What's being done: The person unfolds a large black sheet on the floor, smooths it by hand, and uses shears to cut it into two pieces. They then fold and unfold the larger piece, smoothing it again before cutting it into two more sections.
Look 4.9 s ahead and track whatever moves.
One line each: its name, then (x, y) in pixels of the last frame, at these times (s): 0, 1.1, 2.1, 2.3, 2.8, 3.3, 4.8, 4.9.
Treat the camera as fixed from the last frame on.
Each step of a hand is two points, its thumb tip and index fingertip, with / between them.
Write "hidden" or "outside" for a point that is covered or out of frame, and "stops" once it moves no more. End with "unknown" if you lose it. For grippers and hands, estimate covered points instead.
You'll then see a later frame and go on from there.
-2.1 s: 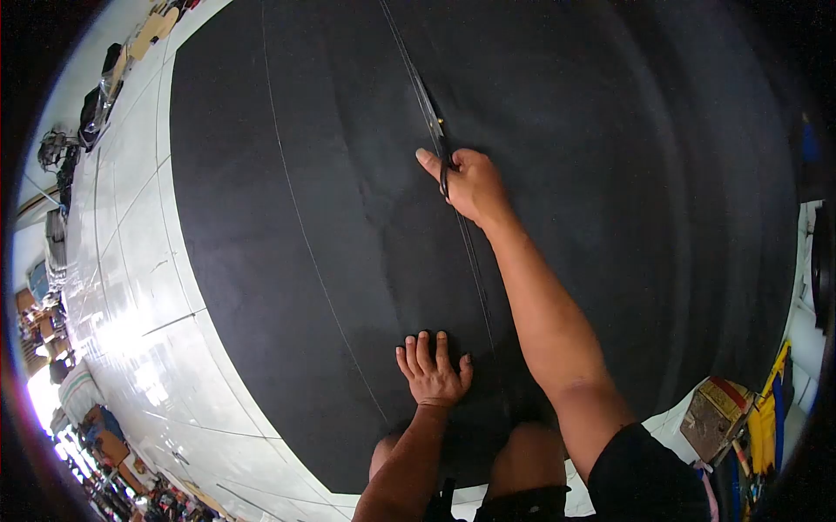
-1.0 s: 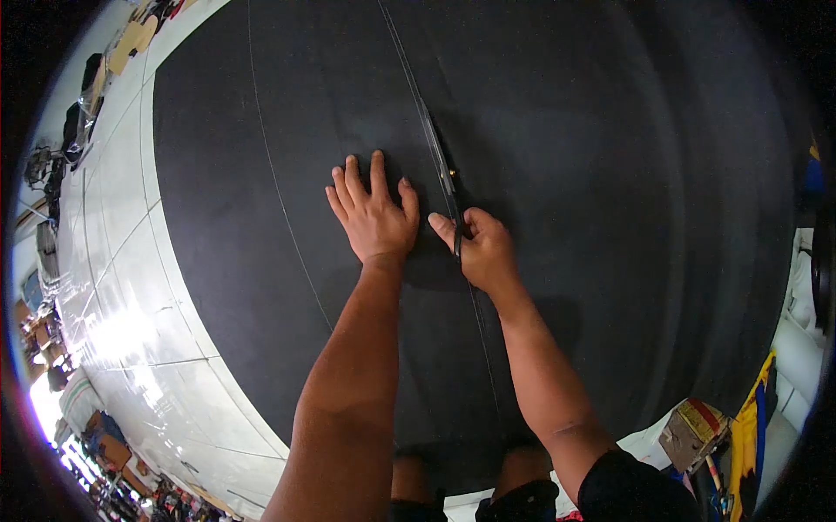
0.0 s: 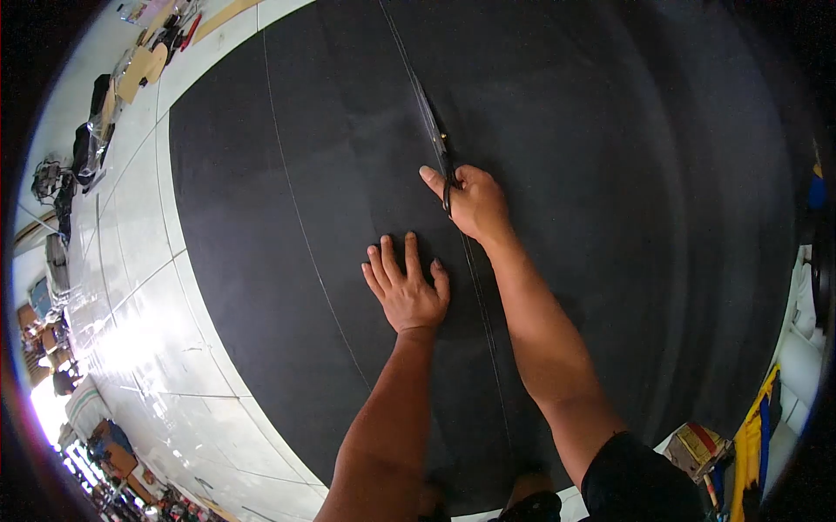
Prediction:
black-handled tailor shears: (440, 144) (401, 45) (382, 1) (443, 36) (574, 362) (574, 386) (568, 511) (568, 510)
black panel with chalk line: (307, 241) (307, 241) (307, 241) (307, 241) (307, 241) (307, 241) (384, 455) (389, 448)
left hand: (432, 262)/(407, 235) (431, 264)/(407, 238) (432, 264)/(407, 236) (432, 264)/(407, 237) (432, 261)/(406, 233) (392, 450)/(377, 431) (375, 514)/(351, 511) (375, 511)/(351, 509)
right hand: (423, 173)/(456, 200) (382, 60)/(412, 83) (364, 11)/(386, 34) (423, 83)/(440, 102) (548, 381)/(583, 370) (554, 415)/(584, 396) (548, 506)/(548, 502) (551, 506)/(551, 501)

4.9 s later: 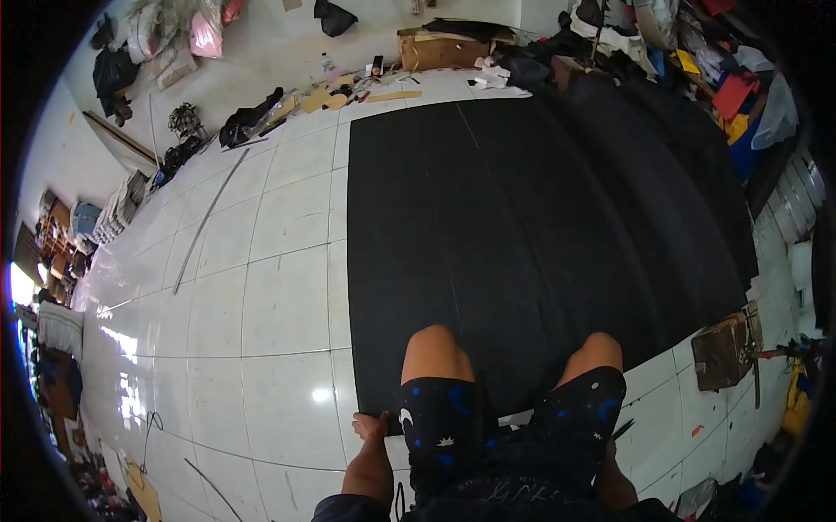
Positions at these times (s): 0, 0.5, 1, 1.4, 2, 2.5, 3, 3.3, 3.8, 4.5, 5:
black-handled tailor shears: (622, 431) hidden hidden hidden hidden hidden hidden hidden hidden (585, 433) (585, 433)
large black sheet: (634, 211) (634, 211) (634, 211) (634, 211) (634, 211) (634, 211) (634, 211) (634, 211) (634, 211) (634, 211) (613, 238)
black panel with chalk line: (447, 241) (447, 248) (433, 263) (425, 287) (389, 302) (340, 339) (268, 360) (230, 347) (223, 340) (231, 324) (231, 324)
left hand: (389, 414)/(358, 416) (384, 415)/(361, 415) (347, 394)/(340, 387) (334, 404)/(338, 400) (299, 424)/(291, 421) outside (245, 499)/(241, 511) (293, 420)/(274, 414) (267, 425)/(260, 421) (501, 317)/(492, 303) (517, 271)/(508, 271)
right hand: (599, 425)/(597, 428) (618, 385)/(618, 386) (541, 266)/(547, 257) (497, 306)/(519, 301) (459, 310)/(472, 302) (412, 404)/(423, 385) (326, 372)/(324, 356) (440, 353)/(435, 343) (576, 361)/(579, 340) (565, 373)/(572, 357) (592, 345)/(606, 307)

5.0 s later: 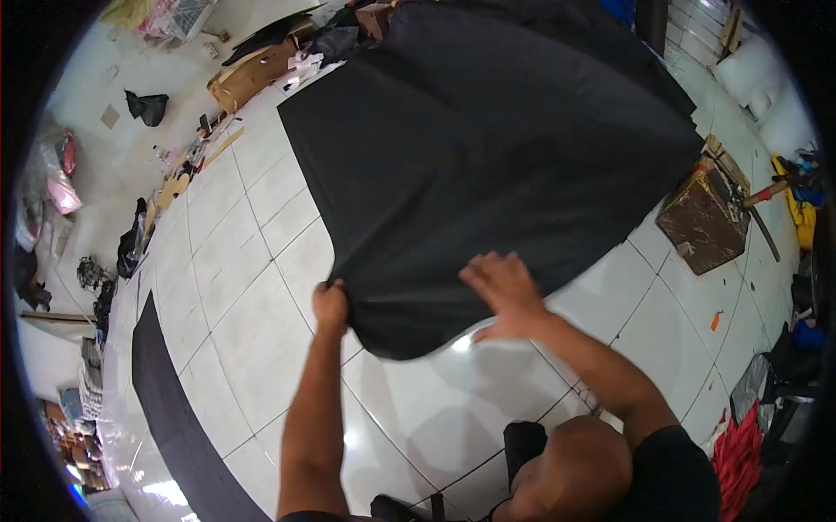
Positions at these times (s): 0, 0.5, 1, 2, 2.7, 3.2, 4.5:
large black sheet: (490, 157) (453, 157) (375, 248) (337, 294) (344, 311) (353, 316) (410, 298)
left hand: (342, 281)/(340, 283) (226, 328)/(232, 328) (270, 459)/(272, 459) (245, 455)/(241, 456) (257, 464)/(246, 476) (258, 471)/(256, 473) (285, 500)/(279, 501)
right hand: (480, 332)/(470, 270) (566, 211)/(553, 192) (498, 341)/(483, 328) (486, 385)/(468, 371) (498, 421)/(474, 397) (526, 387)/(496, 369) (495, 327)/(506, 290)

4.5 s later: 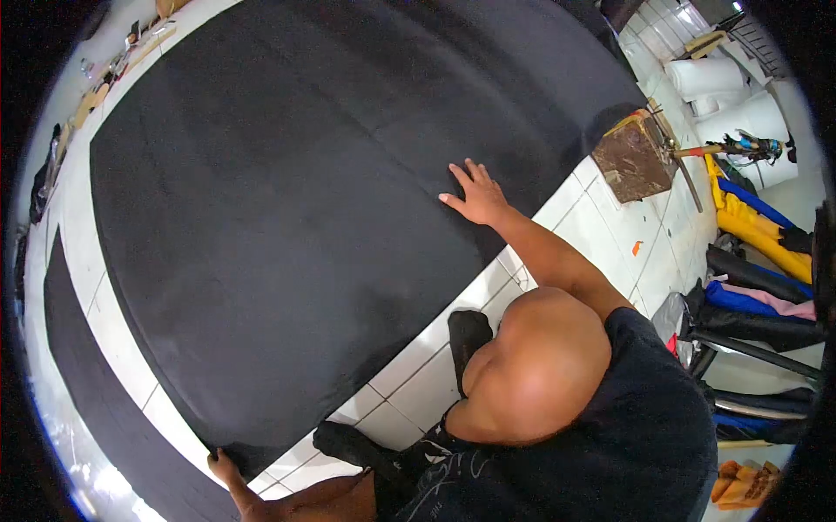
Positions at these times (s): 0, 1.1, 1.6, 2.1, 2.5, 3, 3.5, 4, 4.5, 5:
large black sheet: (340, 183) (252, 199) (237, 170) stops
black panel with chalk line: (98, 398) (98, 398) (98, 398) (98, 398) (98, 398) (119, 459) (111, 440) (171, 382) (189, 357) (196, 307)
left hand: (217, 446)/(211, 449) (238, 470)/(233, 474) (233, 481)/(224, 485) (232, 464)/(222, 470) (220, 490)/(210, 495) (219, 504)/(210, 503) (177, 485)/(170, 475) (265, 467)/(260, 449) (243, 477)/(236, 490) (194, 436)/(186, 437)
right hand: (443, 200)/(454, 167) (440, 199)/(440, 167) (403, 207)/(397, 177) (392, 249)/(393, 206) (392, 248)/(386, 219) (445, 227)/(433, 197) (300, 275)/(297, 250) (217, 360)/(227, 343) (295, 318)/(300, 307) (250, 242)/(258, 221)

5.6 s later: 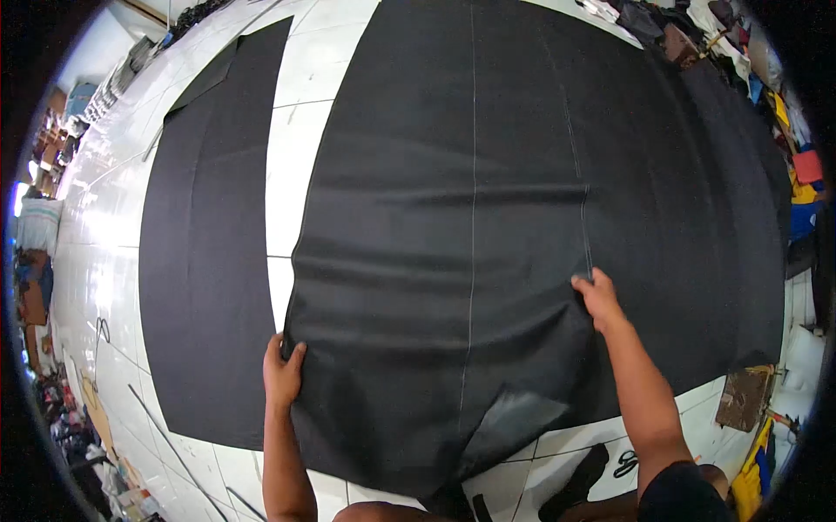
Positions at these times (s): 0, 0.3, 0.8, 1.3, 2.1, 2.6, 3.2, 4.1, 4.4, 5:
black panel with chalk line: (464, 235) (472, 220) (473, 214) (473, 228) (459, 334) (450, 340) (511, 344) (526, 347) (520, 340) (486, 256)
left hand: (302, 345)/(289, 334) (315, 339)/(296, 327) (305, 314)/(289, 300) (306, 349)/(293, 339) (303, 364)/(296, 354) (302, 377)/(290, 372) (300, 381)/(291, 371) (302, 393)/(296, 376) (311, 412)/(298, 388) (320, 429)/(295, 399)
right hand: (574, 279)/(575, 275) (585, 245)/(589, 241) (585, 217)/(595, 217) (582, 292)/(598, 277) (588, 360)/(593, 353) (585, 361)/(591, 357) (583, 362)/(594, 352) (587, 370)/(597, 363) (586, 369)/(597, 363) (592, 333)/(600, 329)

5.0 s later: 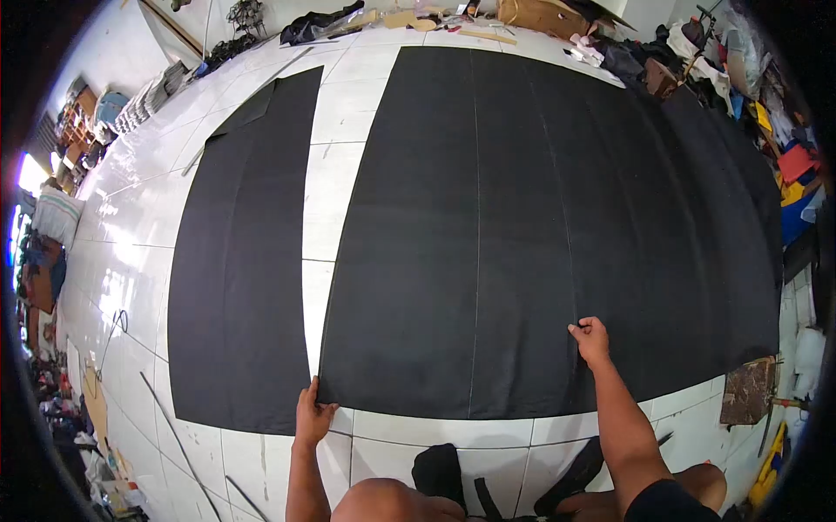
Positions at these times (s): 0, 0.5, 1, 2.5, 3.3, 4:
black panel with chalk line: (468, 235) (469, 233) (471, 236) (460, 284) (461, 283) (473, 298)
left hand: (334, 408)/(316, 378) (334, 404)/(316, 378) (331, 398)/(316, 377) (326, 401)/(315, 386) (323, 396)/(315, 388) (318, 394)/(314, 389)

